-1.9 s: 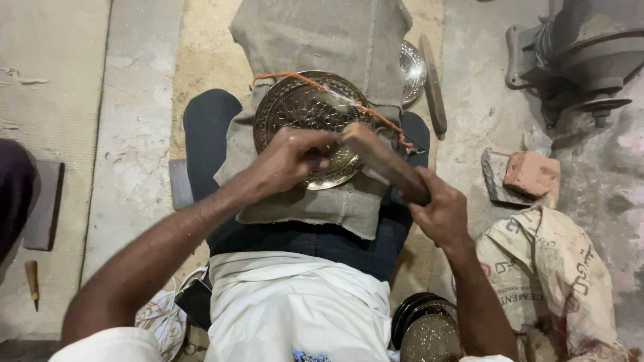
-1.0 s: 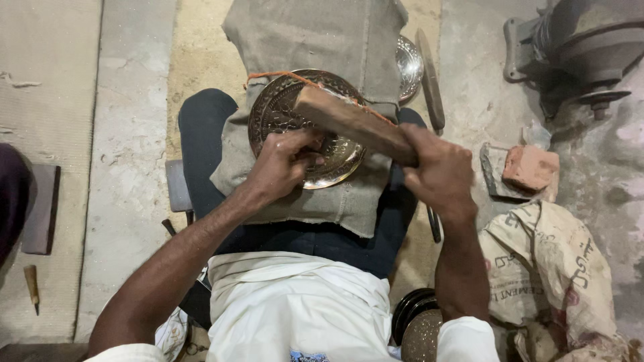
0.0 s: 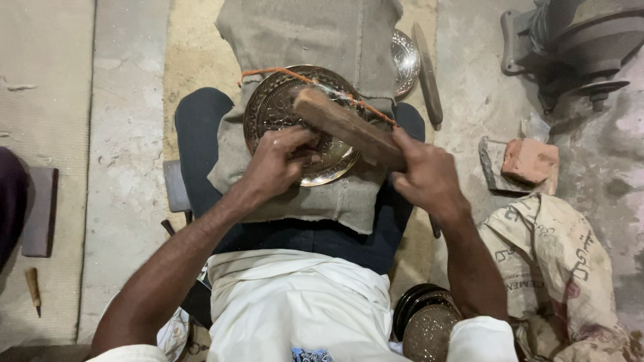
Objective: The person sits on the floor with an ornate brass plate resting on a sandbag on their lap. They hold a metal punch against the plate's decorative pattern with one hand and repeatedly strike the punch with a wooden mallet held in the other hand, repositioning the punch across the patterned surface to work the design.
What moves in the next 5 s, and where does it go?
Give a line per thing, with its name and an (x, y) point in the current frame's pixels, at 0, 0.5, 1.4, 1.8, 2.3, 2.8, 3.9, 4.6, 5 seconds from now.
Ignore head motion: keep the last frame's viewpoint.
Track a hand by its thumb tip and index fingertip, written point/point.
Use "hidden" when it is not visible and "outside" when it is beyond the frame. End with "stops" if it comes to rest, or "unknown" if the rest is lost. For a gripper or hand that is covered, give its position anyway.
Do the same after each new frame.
wooden mallet stick: (360, 136) (369, 141) (366, 99) (354, 98) (363, 126) (359, 122) (378, 123) (376, 113) (357, 110)
small metal punch: (317, 141) (309, 135) (311, 132) (311, 131) (306, 138) (307, 139) (306, 138) (301, 133) (301, 138)
left hand: (313, 155)/(321, 140) (314, 153)/(319, 135) (308, 151)/(317, 128) (304, 151)/(317, 130) (307, 149)/(318, 137) (299, 153)/(316, 133) (308, 147)/(322, 131) (299, 147)/(310, 129) (298, 156)/(315, 134)
right hand: (400, 169)/(392, 144) (406, 177)/(400, 139) (394, 145)/(378, 99) (391, 141)/(377, 99) (398, 141)/(384, 120) (402, 153)/(383, 118) (409, 145)/(394, 113) (410, 139)/(398, 100) (393, 130)/(380, 109)

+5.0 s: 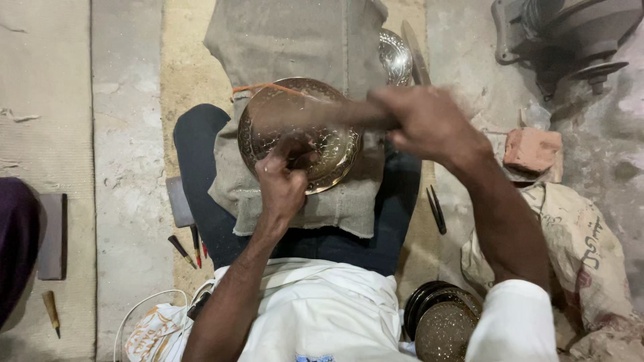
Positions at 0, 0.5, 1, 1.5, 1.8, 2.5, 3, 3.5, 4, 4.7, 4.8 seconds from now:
wooden mallet stick: (352, 113) (360, 116) (342, 107) (366, 122) (361, 120) (370, 122) (387, 123) (362, 117) (336, 114) (359, 124) (359, 124)
left hand: (297, 162)/(312, 140) (295, 159)/(310, 137) (313, 152)/(311, 137) (305, 156)/(314, 142) (297, 163)/(313, 145) (315, 152)/(306, 142) (305, 152)/(309, 145) (315, 152)/(310, 141) (313, 151)/(310, 144) (311, 146)/(312, 143) (316, 149)/(310, 140)
right hand: (389, 129)/(375, 110) (381, 121)/(381, 108) (366, 128)/(367, 107) (390, 136)/(390, 122) (391, 131)/(384, 121) (394, 134)/(379, 113) (400, 134)/(389, 111) (384, 126)/(378, 107) (381, 128)/(363, 100) (383, 135)/(377, 120) (374, 134)/(369, 110)

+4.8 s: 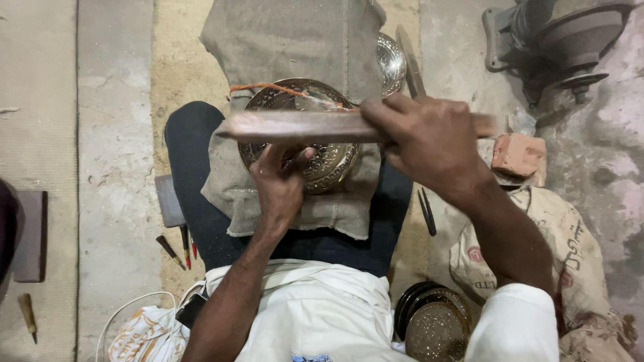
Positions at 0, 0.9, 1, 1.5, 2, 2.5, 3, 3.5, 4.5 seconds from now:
wooden mallet stick: (354, 126) (398, 164) (387, 164) (387, 153) (372, 139) (405, 139) (369, 145) (426, 143) (412, 142)
small metal punch: (290, 151) (333, 135) (334, 136) (327, 128) (324, 125) (333, 129) (327, 131) (329, 128) (328, 133)
left hand: (310, 149)/(304, 140) (312, 138)/(336, 134) (313, 140)/(335, 139) (308, 136)/(332, 128) (305, 137)/(332, 128) (316, 137)/(338, 126) (310, 134)/(335, 134) (301, 141)/(331, 127) (308, 141)/(333, 132)
right hand: (369, 136)/(364, 113) (380, 198)/(405, 170) (381, 199)/(404, 173) (398, 188)/(408, 163) (390, 179)/(403, 151) (381, 172)/(405, 152) (372, 188)/(394, 161) (397, 172)/(418, 151) (385, 175)/(408, 153)

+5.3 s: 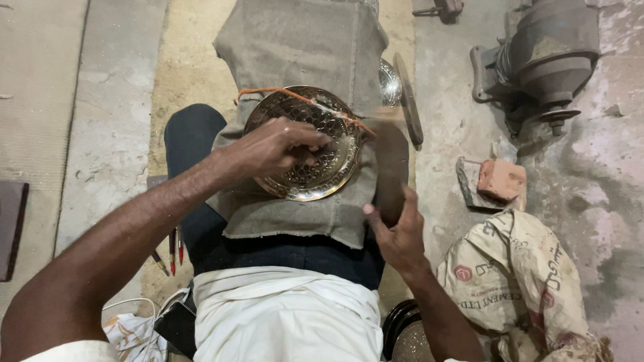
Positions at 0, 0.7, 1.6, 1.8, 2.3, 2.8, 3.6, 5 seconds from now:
wooden mallet stick: (392, 176) (375, 214) (372, 208) (375, 210) (383, 212) (377, 215) (386, 220) (385, 219)
small metal punch: (326, 145) (335, 158) (337, 154) (337, 154) (338, 154) (335, 153) (328, 156) (329, 159)
left hand: (305, 151)/(334, 144) (316, 168)/(339, 157) (312, 155)/(347, 144) (315, 155)/(348, 146) (309, 158)/(344, 150) (315, 159)/(343, 151) (310, 162)/(334, 153) (311, 160)/(340, 152)
right hand: (369, 205)/(392, 182) (357, 242)/(364, 221) (358, 245)/(367, 234) (362, 248)/(371, 232) (357, 246)/(389, 225) (361, 247)/(369, 224) (365, 246)/(373, 230) (362, 251)/(366, 235)

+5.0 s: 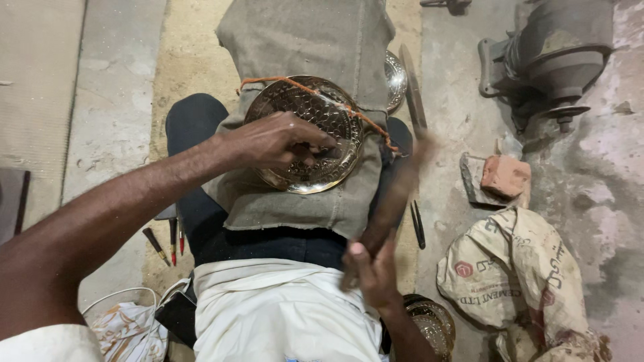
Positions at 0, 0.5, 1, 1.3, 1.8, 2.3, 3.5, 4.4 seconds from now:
wooden mallet stick: (386, 213) (375, 206) (380, 137) (381, 105) (346, 115) (342, 130) (351, 136) (375, 81)
small metal punch: (331, 152) (333, 147) (299, 136) (297, 137) (298, 136) (292, 141) (293, 143) (282, 132)
left hand: (314, 153)/(343, 145) (312, 151)/(341, 141) (296, 151)/(305, 128) (289, 155)/(301, 133) (281, 158)/(300, 135) (283, 154)/(301, 134) (288, 153)/(303, 135) (295, 157)/(295, 134)
right hand: (363, 245)/(367, 230) (366, 241)/(371, 223) (384, 177)/(392, 150) (385, 142)/(397, 107) (379, 159)/(372, 110) (376, 155)/(367, 124) (392, 159)/(376, 131) (362, 135)/(379, 111)

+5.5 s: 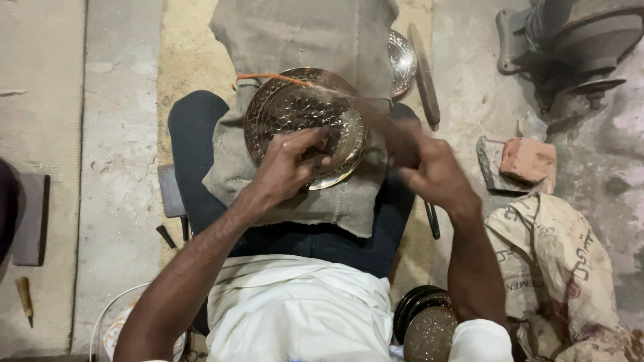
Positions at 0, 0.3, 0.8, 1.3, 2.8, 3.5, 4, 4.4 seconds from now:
wooden mallet stick: (382, 123) (374, 124) (397, 109) (369, 136) (340, 94) (372, 122) (367, 121) (373, 130)
small metal punch: (329, 138) (329, 137) (331, 136) (326, 143) (308, 140) (308, 141) (305, 145) (302, 155)
left hand: (328, 161)/(331, 134) (313, 156)/(333, 132) (327, 159)/(331, 133) (325, 159)/(328, 145) (297, 159)/(311, 138) (309, 155)/(313, 137) (302, 161)/(308, 136) (299, 163)/(314, 150)
right hand: (406, 172)/(388, 132) (411, 161)/(404, 116) (405, 162)/(401, 120) (412, 170)/(398, 132) (388, 136)/(358, 90) (405, 139)/(380, 110) (400, 135)/(367, 104) (402, 146)/(374, 112)

